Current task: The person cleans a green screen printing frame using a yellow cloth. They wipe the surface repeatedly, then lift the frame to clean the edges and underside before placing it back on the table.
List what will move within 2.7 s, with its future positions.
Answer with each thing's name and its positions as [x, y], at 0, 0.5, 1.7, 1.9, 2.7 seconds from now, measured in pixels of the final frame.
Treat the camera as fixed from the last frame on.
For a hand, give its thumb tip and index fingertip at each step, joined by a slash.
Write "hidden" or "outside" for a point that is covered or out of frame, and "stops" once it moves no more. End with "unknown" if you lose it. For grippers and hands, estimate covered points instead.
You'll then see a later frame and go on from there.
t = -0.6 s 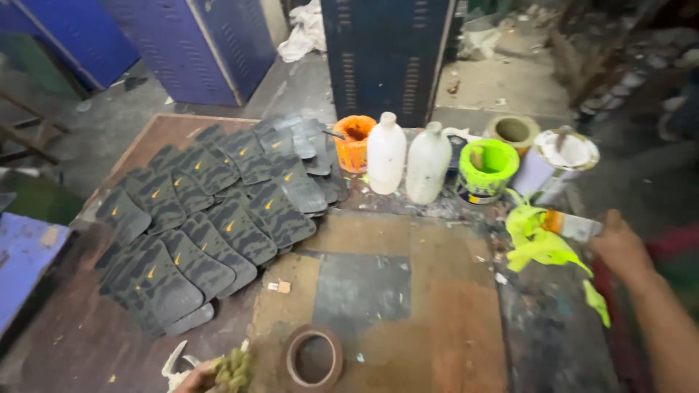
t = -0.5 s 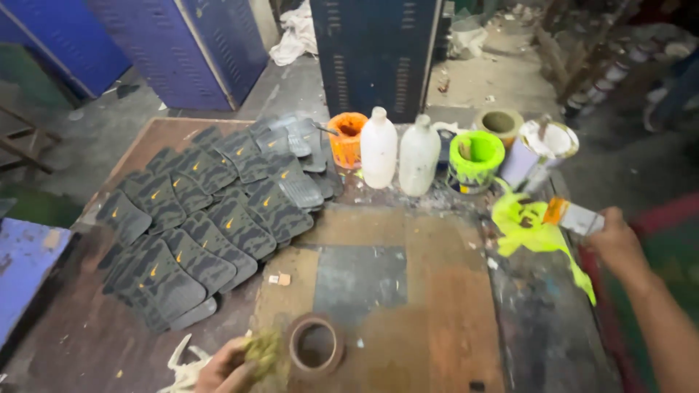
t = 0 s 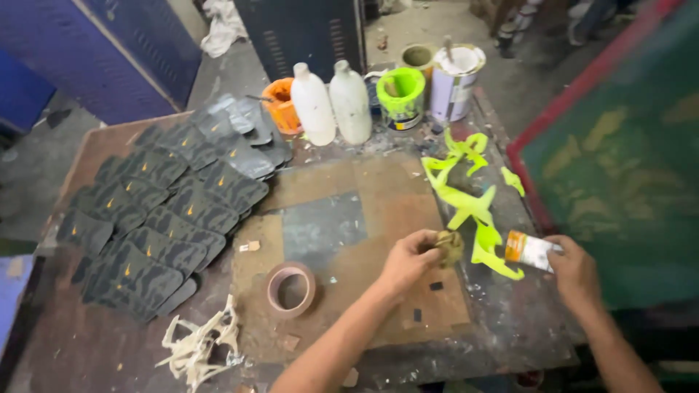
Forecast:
crumpled yellow cloth: [449, 247] [472, 213] [510, 264] [507, 267] [499, 281]
small metal squeegee with orange edge: [533, 251] [570, 252] [517, 268] [522, 268] [514, 268]
left hand: [440, 253]/[444, 243] [481, 229]/[486, 220] [514, 292]/[520, 271] [513, 274]/[516, 262] [505, 303]/[513, 285]
right hand: [550, 252]/[545, 243] [592, 243]/[590, 243] [541, 254]/[545, 264] stops

